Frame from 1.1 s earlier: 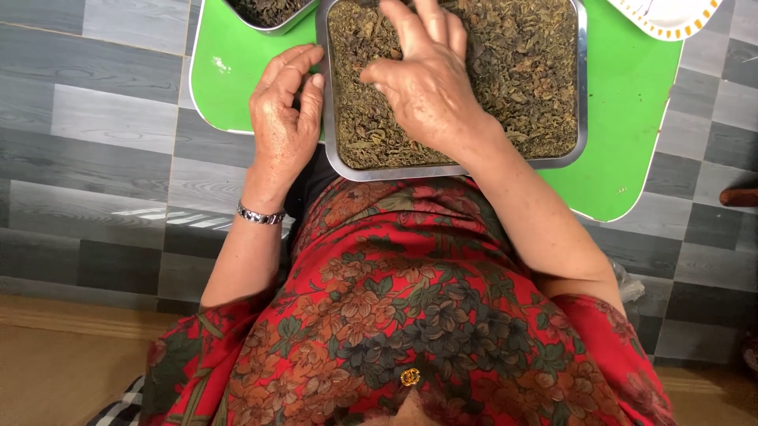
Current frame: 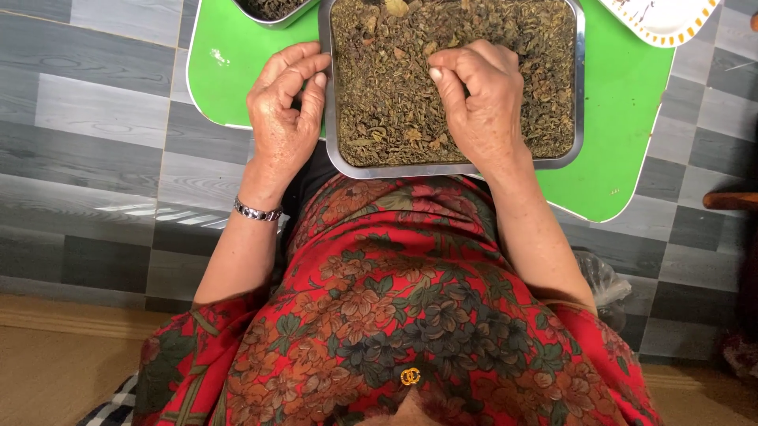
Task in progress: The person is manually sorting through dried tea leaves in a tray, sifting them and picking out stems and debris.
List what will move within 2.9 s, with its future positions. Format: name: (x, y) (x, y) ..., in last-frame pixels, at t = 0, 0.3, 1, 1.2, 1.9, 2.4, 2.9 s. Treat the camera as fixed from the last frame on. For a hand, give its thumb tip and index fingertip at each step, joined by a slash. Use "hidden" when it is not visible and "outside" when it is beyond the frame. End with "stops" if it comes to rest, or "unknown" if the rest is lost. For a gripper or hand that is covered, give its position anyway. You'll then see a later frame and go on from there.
left hand: (319, 73)/(328, 58) (353, 69)/(371, 54) (359, 85)/(378, 66) (370, 93)/(377, 82) (363, 82)/(380, 79) (400, 73)/(404, 75) (402, 63)/(406, 42)
right hand: (433, 65)/(432, 65) (440, 66)/(451, 73) (435, 78)/(408, 77) (426, 85)/(399, 89) (413, 68)/(400, 85) (428, 86)/(416, 94) (428, 92)/(419, 96)

